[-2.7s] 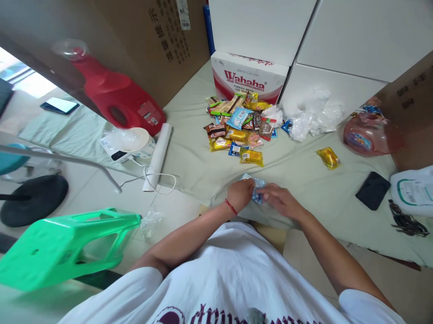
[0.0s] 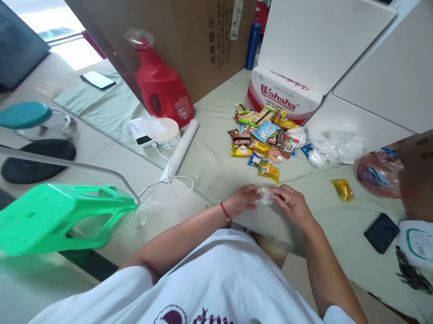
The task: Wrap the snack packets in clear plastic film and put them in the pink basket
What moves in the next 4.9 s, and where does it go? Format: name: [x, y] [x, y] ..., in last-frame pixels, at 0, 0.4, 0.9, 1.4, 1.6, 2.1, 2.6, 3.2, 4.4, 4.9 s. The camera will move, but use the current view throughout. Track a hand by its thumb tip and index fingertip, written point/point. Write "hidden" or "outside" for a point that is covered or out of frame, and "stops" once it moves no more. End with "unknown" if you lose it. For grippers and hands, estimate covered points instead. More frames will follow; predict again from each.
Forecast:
clear plastic film sheet: [265, 195] [260, 206] [269, 207] [272, 195] [262, 200] [258, 197] [264, 201] [254, 198] [260, 196] [270, 209]
left hand: [265, 193]/[261, 194] [260, 190]/[262, 197] [266, 196]/[259, 197] [260, 200]/[262, 203] [245, 183]/[244, 187] [253, 188]/[248, 193] [248, 185]/[241, 191] [244, 178]/[241, 189] [251, 173]/[248, 181] [240, 176]/[238, 181]
right hand: [272, 197]/[266, 195] [275, 210]/[273, 210] [289, 203]/[288, 203] [275, 199]/[271, 200] [273, 200]/[273, 201] [280, 199]/[276, 198] [293, 199]/[293, 199] [259, 191]/[256, 194] [278, 206]/[271, 203] [313, 244]/[305, 239]

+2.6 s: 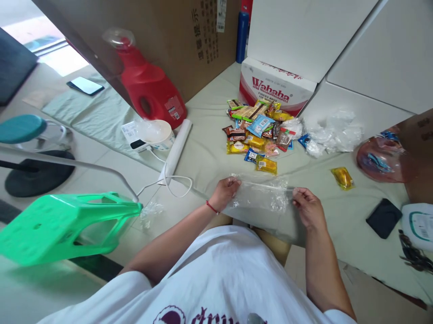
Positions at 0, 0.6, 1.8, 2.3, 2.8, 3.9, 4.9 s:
clear plastic film sheet: [262, 195] [252, 193] [258, 191] [269, 203] [260, 197] [262, 201] [262, 201]
red-edged dark snack packet: [284, 140] [284, 140] [284, 140] [284, 140] [284, 140] [286, 140] [255, 194]
left hand: [244, 181]/[238, 188] [240, 174]/[238, 186] [247, 169]/[245, 177] [236, 173]/[235, 178] [220, 189]/[217, 182] [250, 205]/[247, 179] [247, 208]/[242, 179]
right hand: [291, 191]/[291, 191] [256, 186]/[254, 189] [276, 199]/[269, 196] [312, 233]/[305, 230] [240, 191]/[240, 178] [291, 139]/[293, 141] [276, 133]/[278, 127]

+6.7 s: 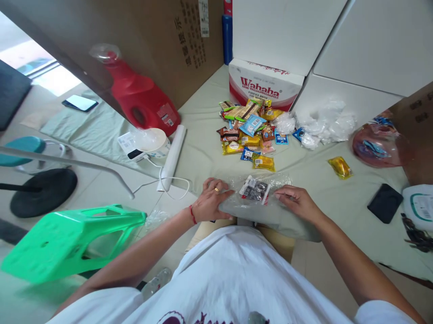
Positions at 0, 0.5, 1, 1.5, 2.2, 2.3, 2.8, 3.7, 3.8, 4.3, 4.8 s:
clear plastic film sheet: [254, 193] [253, 188] [254, 187] [253, 187] [255, 188] [256, 188] [263, 184] [276, 193] [278, 191] [330, 157] [372, 131]
dark snack packet with white and red edges: [255, 189] [255, 189] [255, 187] [253, 187] [247, 186] [248, 186] [254, 182] hidden hidden hidden hidden
left hand: [233, 216]/[234, 194] [224, 173]/[226, 177] [229, 179]/[229, 178] [233, 183]/[226, 164] [236, 183]/[232, 185] [241, 183]/[237, 186] [250, 185]/[246, 174] [269, 200]/[275, 193] [271, 210]/[281, 196] [238, 191]/[244, 188] [229, 191]/[234, 186]
right hand: [277, 195]/[272, 197] [278, 185]/[276, 187] [278, 182]/[275, 184] [258, 177]/[252, 170] [251, 204]/[241, 195] [252, 204]/[242, 196] [259, 212]/[252, 203] [289, 191]/[277, 193] [287, 193]/[279, 195] unknown

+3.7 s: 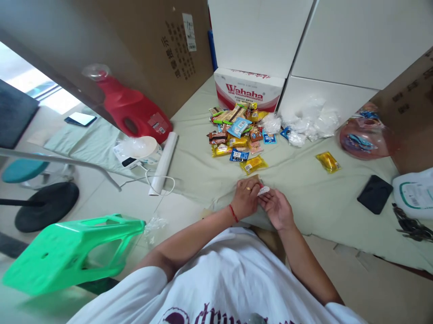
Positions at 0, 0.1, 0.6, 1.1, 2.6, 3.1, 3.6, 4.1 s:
clear plastic film sheet: [262, 190] [265, 187] [312, 152] [353, 122] [357, 135] stops
clear plastic film sheet: [271, 123] [271, 123] [271, 123] [271, 123] [243, 171] [241, 182] [251, 184] [246, 185]
left hand: [258, 198]/[264, 190] [260, 207]/[270, 193] [227, 191]/[233, 187] [219, 191]/[223, 186] [246, 176]/[241, 176] [240, 174]/[240, 183] [232, 186]/[230, 195] [233, 189]/[226, 196]

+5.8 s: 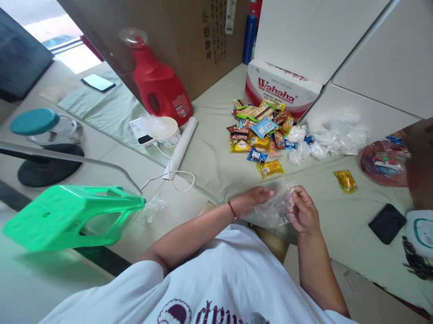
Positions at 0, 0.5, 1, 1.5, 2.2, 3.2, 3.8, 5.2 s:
clear plastic film sheet: [276, 202] [280, 194] [264, 190] [264, 205] [258, 193] [261, 197] stops
dark blue snack packet: [257, 156] [257, 156] [257, 156] [257, 156] [257, 156] [257, 156] [264, 179] [258, 185]
left hand: [275, 194]/[270, 198] [251, 183]/[247, 183] [238, 178]/[232, 181] [227, 198]/[225, 194] [252, 194]/[255, 184] [251, 187]/[252, 173] [250, 178]/[253, 168] [250, 178]/[253, 168]
right hand: [292, 192]/[292, 194] [309, 193]/[308, 195] [287, 197]/[288, 191] [288, 201]/[290, 207] [283, 187]/[286, 192] [261, 162]/[261, 153] [261, 186]/[263, 174] unknown

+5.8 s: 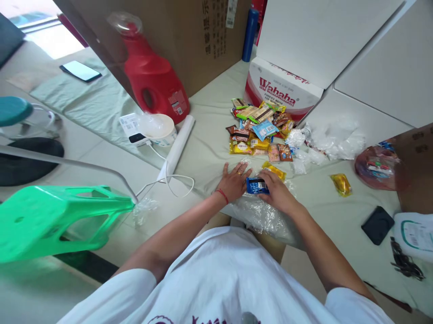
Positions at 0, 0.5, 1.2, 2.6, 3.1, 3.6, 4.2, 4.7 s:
clear plastic film sheet: [261, 205] [261, 205] [261, 205] [264, 186] [267, 189] [260, 189] [255, 190] [252, 191]
dark blue snack packet: [256, 184] [256, 188] [257, 194] [259, 191] [260, 191] [259, 195] [249, 191] [248, 191]
left hand: [247, 183]/[252, 171] [249, 182]/[252, 170] [248, 181]/[251, 170] [233, 178]/[230, 180] [248, 192]/[254, 189] [254, 190]/[256, 190] [245, 182]/[242, 172] [227, 179]/[225, 183]
right hand: [257, 194]/[253, 179] [258, 195]/[257, 181] [262, 202]/[261, 189] [289, 187]/[289, 190] [268, 172]/[268, 174] [264, 194]/[260, 195] [259, 202]/[256, 205] [261, 202]/[257, 205]

